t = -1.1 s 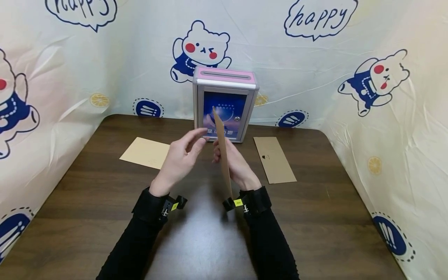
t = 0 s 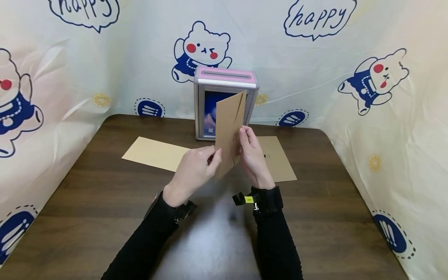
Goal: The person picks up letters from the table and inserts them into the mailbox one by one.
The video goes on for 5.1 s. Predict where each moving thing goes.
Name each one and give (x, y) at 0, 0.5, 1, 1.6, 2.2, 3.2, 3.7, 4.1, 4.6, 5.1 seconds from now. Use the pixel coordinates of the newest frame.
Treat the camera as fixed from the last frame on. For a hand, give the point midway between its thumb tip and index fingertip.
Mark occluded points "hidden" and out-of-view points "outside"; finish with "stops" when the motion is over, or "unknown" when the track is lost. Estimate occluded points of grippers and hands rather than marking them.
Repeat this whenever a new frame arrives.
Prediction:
dark brown envelope: (230, 134) (227, 107) (234, 51) (233, 18) (231, 41) (226, 67) (225, 68) hidden hidden hidden
left hand: (214, 159) (207, 115) (210, 61) (208, 24) (209, 44) (206, 69) (207, 70) (207, 63) (204, 64) (161, 82)
right hand: (237, 129) (239, 111) (250, 56) (249, 25) (243, 45) (237, 72) (240, 65) (243, 61) (241, 62) (237, 84)

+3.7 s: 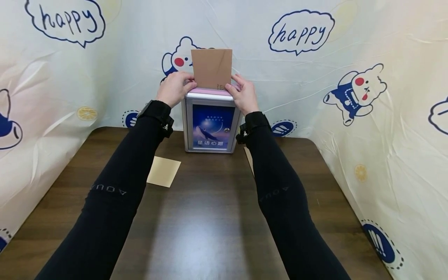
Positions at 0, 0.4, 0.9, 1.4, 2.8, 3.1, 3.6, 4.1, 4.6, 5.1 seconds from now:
light tan envelope: (160, 171) (160, 171) (160, 171) (160, 171) (148, 169) (148, 169) (149, 169) (159, 165) (170, 169) (190, 166)
left hand: (195, 83) (194, 76) (191, 77) (149, 94) (119, 164) (118, 165) (119, 160) (134, 156) (151, 159) (171, 155)
right hand: (227, 78) (230, 74) (227, 75) (224, 96) (223, 148) (221, 149) (218, 150) (210, 155) (203, 158) (201, 168)

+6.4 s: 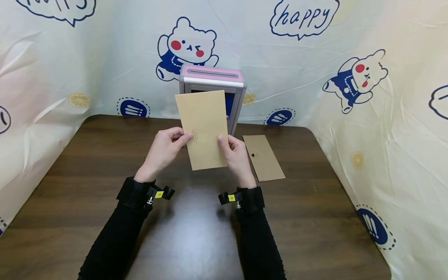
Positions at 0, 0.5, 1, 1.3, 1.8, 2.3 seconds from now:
light tan envelope: (205, 131) (204, 132) (204, 133) (204, 129) (209, 71) (219, 21)
left hand: (190, 136) (188, 136) (188, 136) (188, 131) (190, 80) (198, 25)
right hand: (215, 138) (215, 138) (214, 140) (216, 135) (226, 85) (232, 31)

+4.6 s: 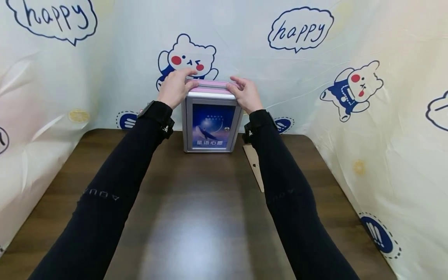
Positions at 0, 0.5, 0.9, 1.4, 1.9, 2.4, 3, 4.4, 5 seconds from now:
brown envelope with small black emblem: (255, 166) (255, 166) (255, 166) (255, 166) (255, 166) (255, 166) (253, 168) (257, 130) (212, 144)
left hand: (195, 76) (190, 76) (180, 76) (158, 110) (169, 141) (166, 141) (171, 143) (204, 152) (194, 153)
right hand: (227, 80) (232, 80) (249, 112) (256, 152) (265, 163) (268, 173) (264, 177) (263, 147) (224, 158)

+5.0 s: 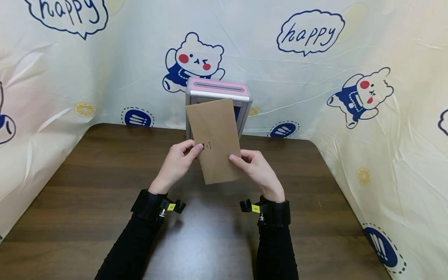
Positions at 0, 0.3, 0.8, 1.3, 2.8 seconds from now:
brown envelope with small black emblem: (216, 142) (219, 147) (220, 150) (216, 142) (220, 54)
left hand: (197, 152) (201, 153) (203, 153) (196, 146) (200, 61)
right hand: (228, 159) (229, 156) (231, 157) (231, 148) (230, 63)

